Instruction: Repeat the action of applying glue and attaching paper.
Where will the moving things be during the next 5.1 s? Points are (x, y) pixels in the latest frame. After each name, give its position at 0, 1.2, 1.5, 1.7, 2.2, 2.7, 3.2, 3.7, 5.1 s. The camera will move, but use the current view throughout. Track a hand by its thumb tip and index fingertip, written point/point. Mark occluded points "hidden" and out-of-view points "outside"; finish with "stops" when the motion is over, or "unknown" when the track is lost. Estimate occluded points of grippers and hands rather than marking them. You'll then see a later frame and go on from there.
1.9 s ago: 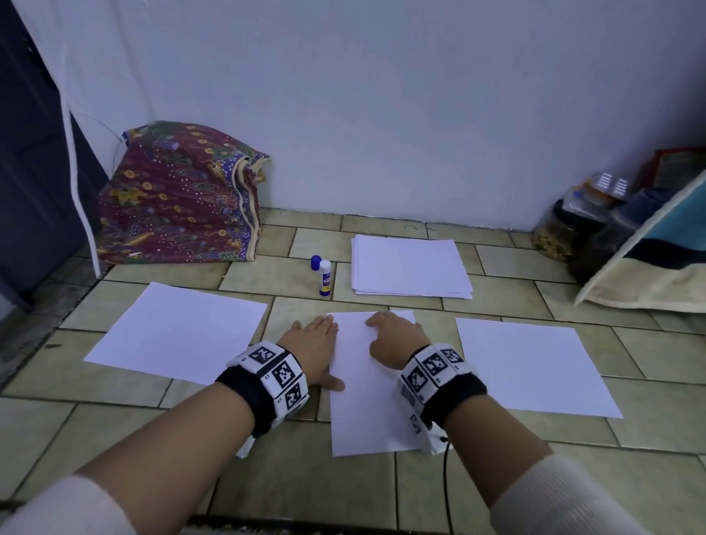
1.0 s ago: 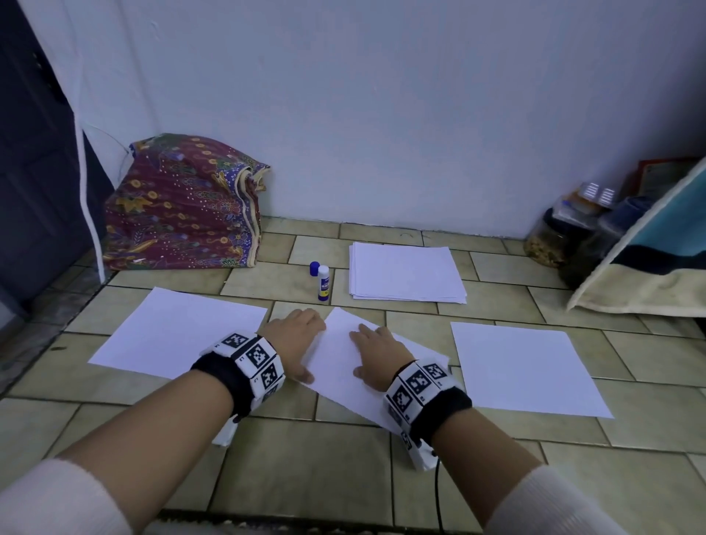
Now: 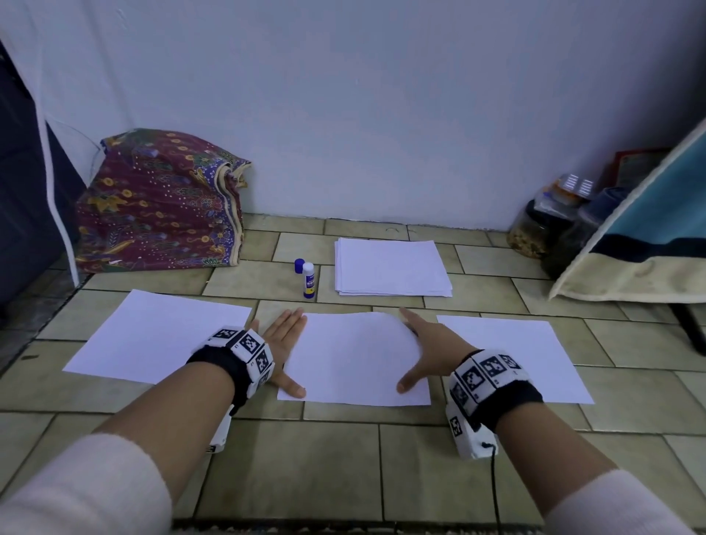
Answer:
white paper sheet: (353, 357) (396, 310) (402, 262) (394, 259) (391, 266) stops
white paper sheet: (161, 335) (161, 335) (161, 335) (161, 335) (161, 335) (161, 335) (161, 335) (161, 335) (286, 348)
left hand: (310, 390)/(303, 314) (304, 398)/(301, 316) (303, 398)/(301, 315) (303, 400)/(301, 315) (309, 396)/(303, 314) (302, 399)/(303, 316) (301, 398)/(301, 316) (304, 394)/(302, 314) (352, 359)/(345, 353)
right hand: (397, 387)/(404, 307) (443, 329)/(435, 300) (435, 278)/(431, 253) (430, 267)/(425, 247) (426, 273)/(421, 256) (424, 279)/(422, 262) (404, 359)/(439, 300) (413, 410)/(441, 322) (412, 409)/(441, 322)

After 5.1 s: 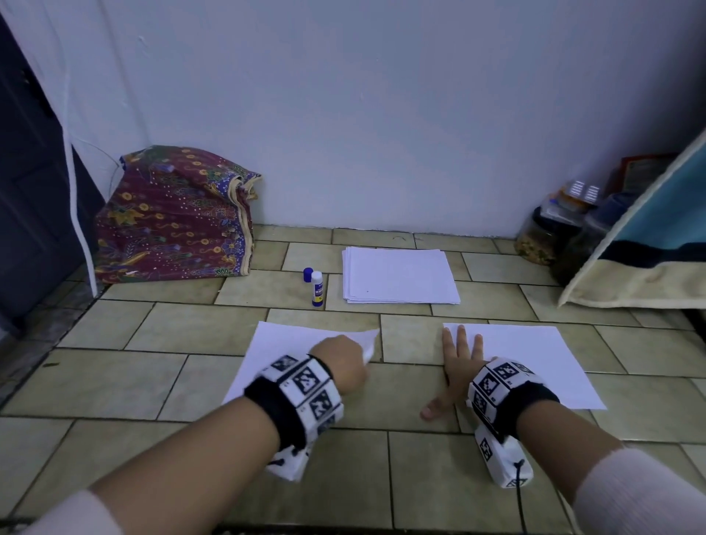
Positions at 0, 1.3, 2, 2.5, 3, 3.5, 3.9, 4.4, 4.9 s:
white paper sheet: (296, 355) (331, 371) (339, 373) (340, 373) (337, 372) (335, 382) (346, 387) (344, 379) (345, 378)
glue stick: (318, 289) (319, 290) (388, 304) (380, 311) (393, 342) (406, 371) (392, 312) (349, 298) (360, 317)
left hand: (361, 366)/(353, 360) (341, 402)/(357, 344) (353, 398)/(356, 336) (354, 397)/(360, 329) (355, 397)/(361, 329) (358, 390)/(372, 339) (360, 377)/(360, 335) (348, 371)/(334, 324) (348, 372)/(333, 326)
right hand: (421, 417)/(449, 329) (316, 289)/(327, 286) (387, 309)/(385, 302) (378, 311)/(378, 306) (390, 346)/(389, 338) (404, 372)/(397, 364) (390, 314)/(389, 304) (353, 293)/(350, 290) (363, 317)/(355, 310)

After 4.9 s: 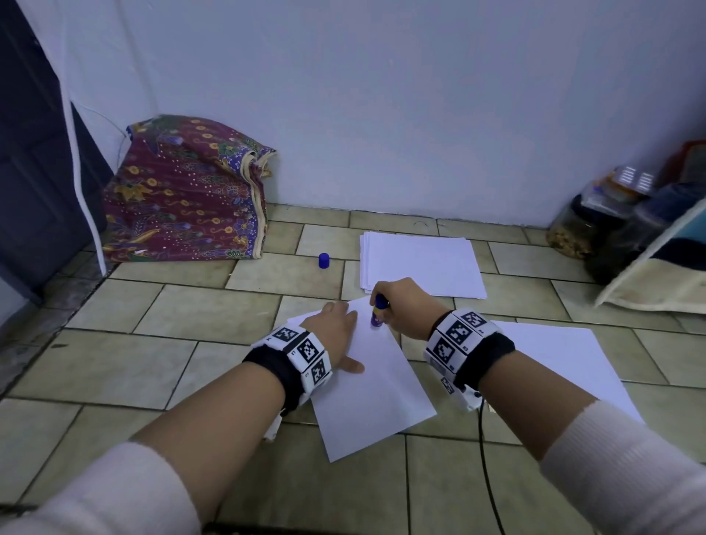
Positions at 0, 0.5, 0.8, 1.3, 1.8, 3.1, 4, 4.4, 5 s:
white paper sheet: (360, 373) (361, 378) (363, 380) (365, 380) (347, 371) (349, 381) (370, 398) stops
glue stick: (378, 311) (407, 364) (422, 387) (427, 328) (412, 305) (425, 348) (361, 301) (376, 323) (442, 388)
left hand: (364, 367)/(349, 317) (364, 366)/(351, 311) (360, 369)/(374, 319) (361, 366)/(377, 328) (365, 362)/(362, 320) (357, 376)/(377, 334) (353, 371)/(342, 322) (356, 371)/(345, 310) (335, 343)/(352, 310)
right hand: (383, 310)/(374, 302) (411, 359)/(398, 352) (425, 382)/(411, 374) (429, 326)/(425, 319) (409, 303)/(409, 296) (424, 344)/(416, 336) (359, 299)/(358, 289) (375, 318)/(368, 312) (443, 386)/(429, 377)

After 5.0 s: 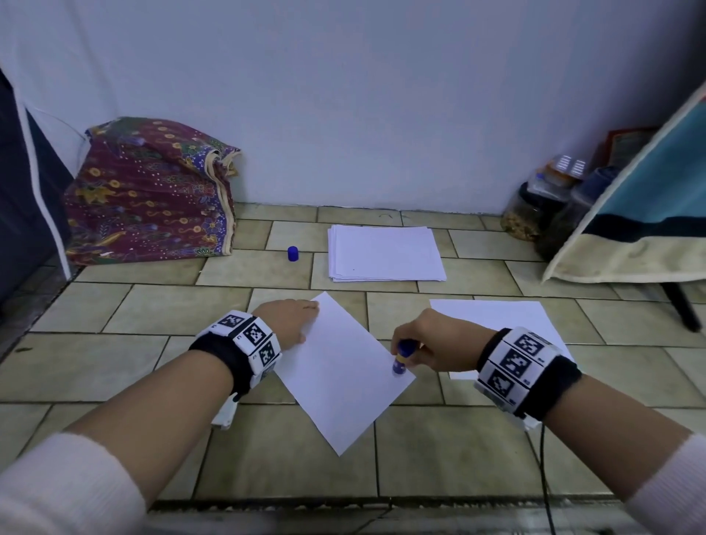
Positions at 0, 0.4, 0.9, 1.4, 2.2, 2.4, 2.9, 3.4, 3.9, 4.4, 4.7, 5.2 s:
white paper sheet: (333, 366) (332, 358) (330, 343) (333, 339) (333, 339) (333, 339) (333, 339) (333, 339) (333, 339) (333, 339) (333, 339) hidden
white paper sheet: (499, 333) (499, 333) (499, 333) (499, 333) (499, 333) (501, 336) (436, 328) (383, 330) (377, 333) (374, 334) (374, 334) (369, 333)
glue stick: (403, 357) (414, 276) (340, 263) (295, 266) stops
left hand: (306, 328)/(321, 297) (308, 349)/(301, 315) (309, 355)/(294, 313) (297, 356)/(291, 306) (290, 355)/(290, 305) (299, 368)/(291, 307) (318, 376)/(304, 305) (317, 372)/(301, 308) (318, 374)/(301, 309) (316, 373)/(303, 309) (316, 373)/(303, 309) (314, 374)/(293, 304)
right hand: (405, 357)/(393, 351) (420, 287)/(426, 278) (331, 274)/(338, 264) (298, 271)/(302, 265) (437, 347)/(452, 316) (447, 368)/(465, 298) (377, 311)/(397, 288) (315, 314)/(338, 300) (311, 316)/(335, 302) (308, 318)/(332, 304) (307, 320)/(332, 304) (298, 336)/(331, 301)

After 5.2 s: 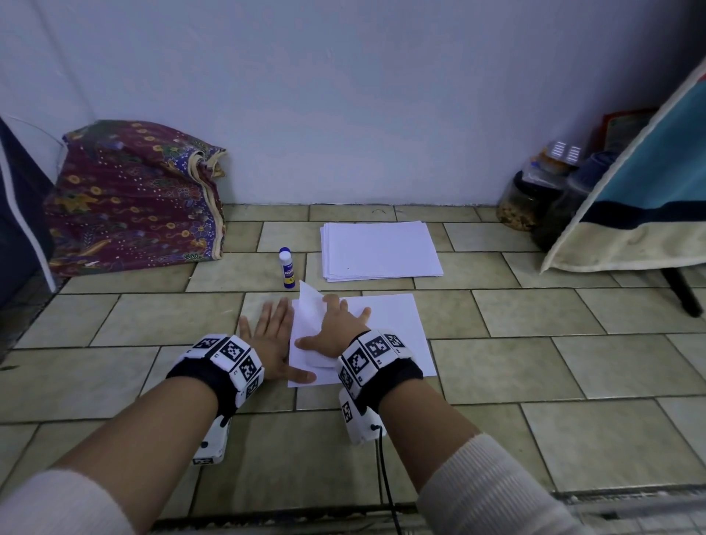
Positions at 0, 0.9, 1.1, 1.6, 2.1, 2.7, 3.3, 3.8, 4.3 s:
white paper sheet: (365, 334) (360, 338) (361, 338) (357, 338) (357, 338) (357, 338) (357, 338) (356, 339) (356, 361)
left hand: (312, 379)/(287, 307) (314, 341)/(286, 303) (313, 359)/(292, 298) (312, 365)/(299, 303) (312, 364)/(296, 305) (287, 377)/(293, 308) (293, 386)/(292, 308) (292, 384)/(296, 306) (324, 348)/(326, 321)
right hand: (293, 340)/(326, 302) (312, 355)/(320, 318) (309, 362)/(320, 317) (312, 347)/(307, 299) (372, 353)/(381, 302) (345, 346)/(344, 304) (296, 380)/(325, 308) (343, 343)/(370, 306) (370, 336)/(362, 315)

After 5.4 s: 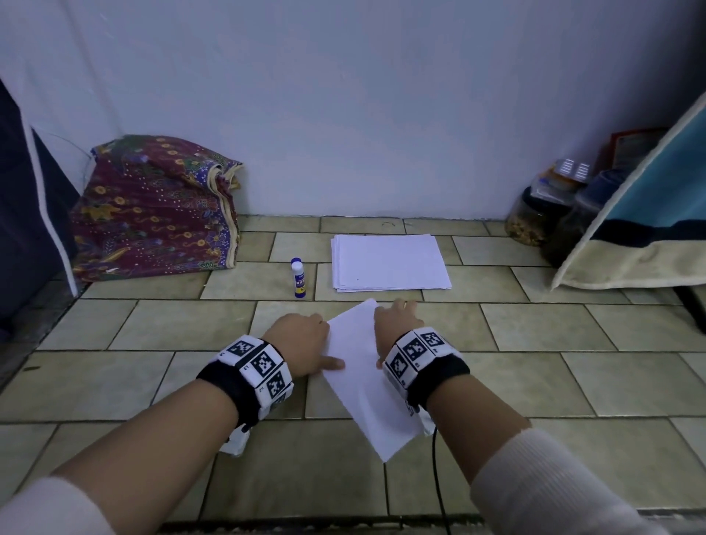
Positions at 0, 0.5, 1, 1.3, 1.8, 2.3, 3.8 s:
white paper sheet: (375, 372) (373, 344) (371, 345) (368, 341) (368, 342) (368, 342) (390, 341)
left hand: (342, 362)/(320, 337) (316, 387)/(323, 310) (317, 390)/(319, 314) (312, 383)/(315, 307) (308, 392)/(310, 308) stops
right hand: (383, 342)/(384, 320) (343, 375)/(335, 321) (398, 351)/(404, 305) (415, 321)/(409, 307) (426, 366)/(410, 305) (427, 367)/(410, 300) (436, 339)/(421, 318)

